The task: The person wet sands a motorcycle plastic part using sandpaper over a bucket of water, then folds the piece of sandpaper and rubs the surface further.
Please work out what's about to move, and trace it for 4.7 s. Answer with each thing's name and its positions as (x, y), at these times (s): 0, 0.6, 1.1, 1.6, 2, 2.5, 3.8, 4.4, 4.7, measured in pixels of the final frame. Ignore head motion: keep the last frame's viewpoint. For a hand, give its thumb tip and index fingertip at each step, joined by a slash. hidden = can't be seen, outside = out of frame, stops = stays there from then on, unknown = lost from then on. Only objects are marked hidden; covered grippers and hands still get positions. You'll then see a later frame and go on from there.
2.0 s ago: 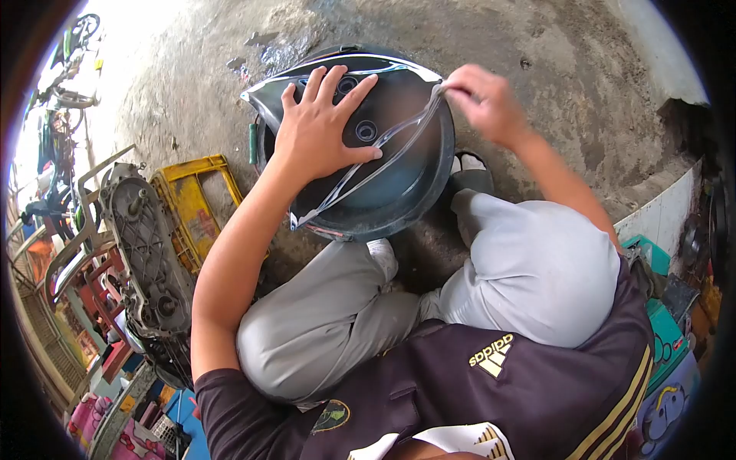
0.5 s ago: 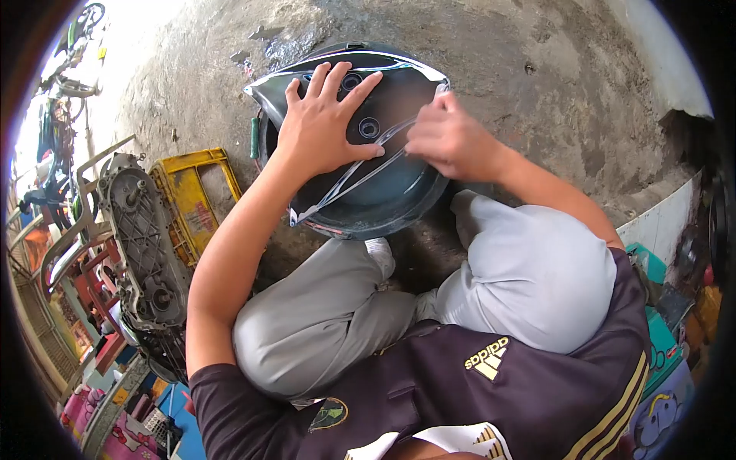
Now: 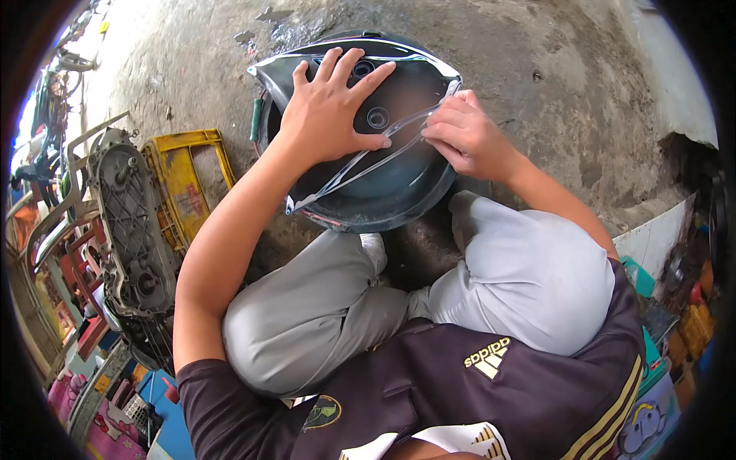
small folded piece of sandpaper: hidden hidden hidden hidden hidden (409, 130) hidden (423, 116) (433, 112)
right hand: (434, 140)/(432, 136) (431, 139)/(426, 133) (412, 148)/(409, 145) (410, 149)/(404, 145) (414, 150)/(405, 146) (421, 144)/(415, 140) (413, 148)/(406, 147) (431, 127)/(426, 122) (439, 114)/(438, 107)

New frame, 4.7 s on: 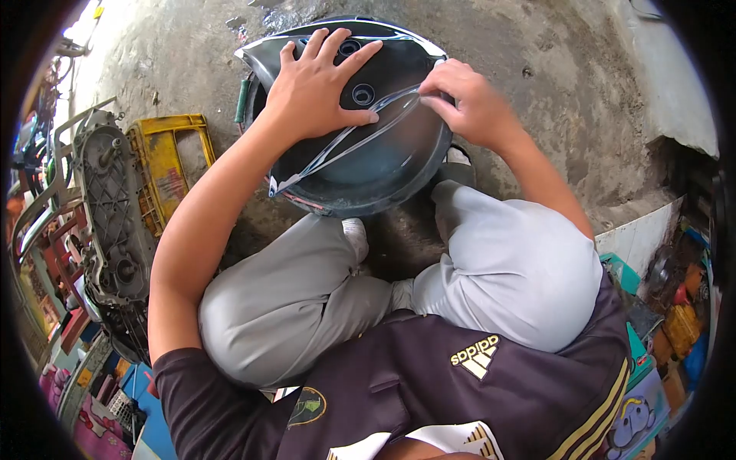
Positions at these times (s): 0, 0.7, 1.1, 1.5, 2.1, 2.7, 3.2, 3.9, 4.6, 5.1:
small folded piece of sandpaper: (423, 95) (572, 90) (653, 309) (466, 438) hidden hidden hidden (364, 177) (451, 28) hidden
left hand: (366, 111)/(379, 43) (330, 127)/(351, 41) (316, 208)/(317, 107) (336, 250)/(306, 145) (306, 195)/(287, 129) (291, 186)/(272, 129) (296, 186)/(272, 128) (321, 130)/(294, 91) (352, 124)/(296, 89) (299, 85)/(272, 32)
right hand: (430, 98)/(429, 91) (578, 101)/(580, 78) (647, 328)/(676, 285) (474, 452)/(482, 440) (381, 196)/(381, 182) (394, 157)/(393, 154) (398, 128)/(398, 124) (361, 176)/(354, 181) (455, 34)/(444, 28) (403, 150)/(403, 136)

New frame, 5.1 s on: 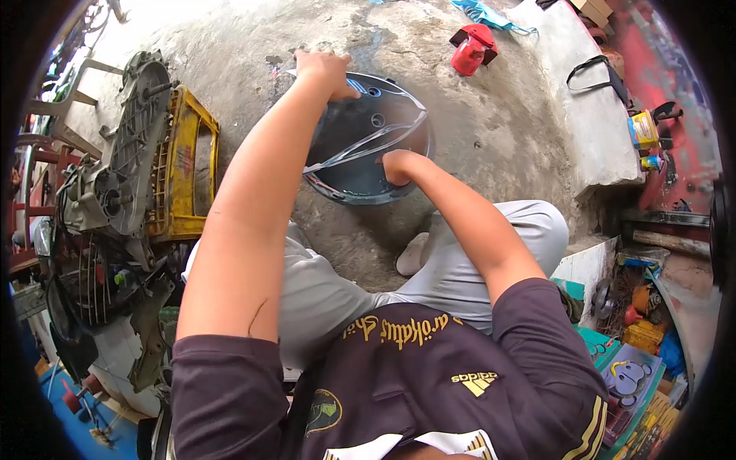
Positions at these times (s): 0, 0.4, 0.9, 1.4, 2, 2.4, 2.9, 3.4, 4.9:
small folded piece of sandpaper: hidden hidden hidden (411, 97) (383, 147) (365, 180) (403, 106) (406, 127) hidden
left hand: (354, 101)/(345, 65) (354, 119)/(349, 74) (353, 117)/(347, 76) (347, 131)/(347, 76) (338, 138)/(347, 79) (338, 137)/(346, 79) (338, 138)/(346, 80) (352, 134)/(351, 80) (349, 141)/(358, 79)
right hand: (391, 178)/(390, 171) (374, 157)/(372, 150) (372, 174)/(366, 176) (410, 100)/(405, 94) (391, 172)/(390, 171) (366, 179)/(358, 186) (403, 107)/(399, 107) (402, 130)/(405, 128) (404, 143)/(404, 136)

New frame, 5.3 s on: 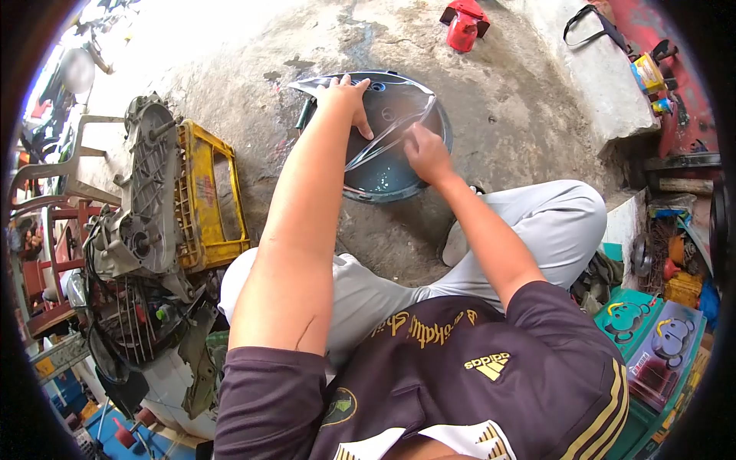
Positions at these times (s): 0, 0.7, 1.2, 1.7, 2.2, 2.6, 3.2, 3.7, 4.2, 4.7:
small folded piece of sandpaper: hidden hidden hidden hidden (406, 135) (411, 133) (416, 96) (449, 69) (414, 123) (421, 142)
left hand: (366, 140)/(366, 80) (368, 146)/(370, 78) (368, 147)/(370, 79) (369, 147)/(369, 79) (369, 148)/(369, 78) (368, 150)/(371, 80) (401, 96)/(377, 91) (425, 90)/(420, 88) (396, 134)/(398, 131) (408, 159)/(403, 143)
right hand: (411, 136)/(410, 129) (411, 134)/(415, 128) (414, 131)/(414, 126) (413, 130)/(416, 126) (406, 138)/(411, 134) (410, 138)/(415, 131) (426, 101)/(426, 98) (467, 76)/(461, 66) (425, 128)/(422, 117) (427, 151)/(423, 131)

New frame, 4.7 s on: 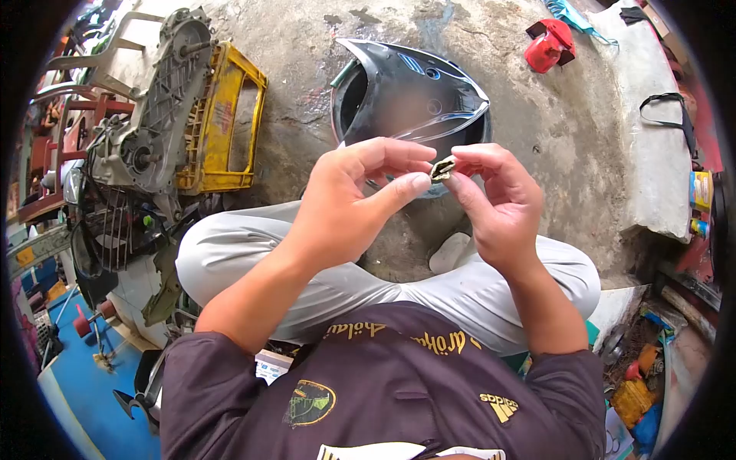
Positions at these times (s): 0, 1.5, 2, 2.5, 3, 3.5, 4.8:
small folded piece of sandpaper: (443, 169) (445, 193) (452, 195) (448, 201) (439, 190) stops
left hand: (420, 183)/(424, 160) (421, 204)/(427, 182) (424, 210)/(438, 190) (424, 209)/(433, 188) (418, 200)/(419, 182) (419, 202)/(417, 182) (419, 205)/(414, 189)
right hand: (445, 181)/(449, 159) (453, 204)/(449, 189) (456, 196)/(454, 180) (450, 204)/(451, 191) (453, 209)/(443, 187) (448, 203)/(445, 182) (446, 200)/(440, 190)

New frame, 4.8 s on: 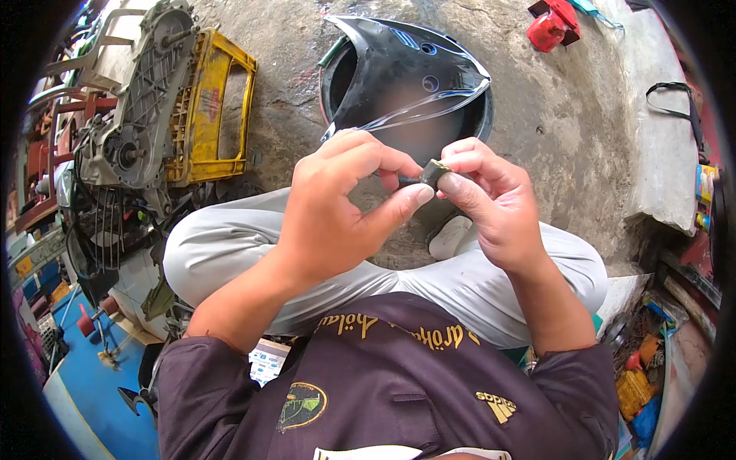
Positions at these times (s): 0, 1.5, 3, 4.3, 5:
small folded piece of sandpaper: (432, 174) (434, 179) (439, 192) (426, 182) (433, 187)
left hand: (410, 193)/(404, 175) (405, 185)/(408, 164) (407, 201)/(415, 182) (404, 193)/(405, 178) (417, 198)/(414, 187)
right hand: (441, 187)/(434, 176) (449, 197)/(447, 177) (444, 197)/(445, 187) (437, 199)/(438, 184) (441, 206)/(439, 199)

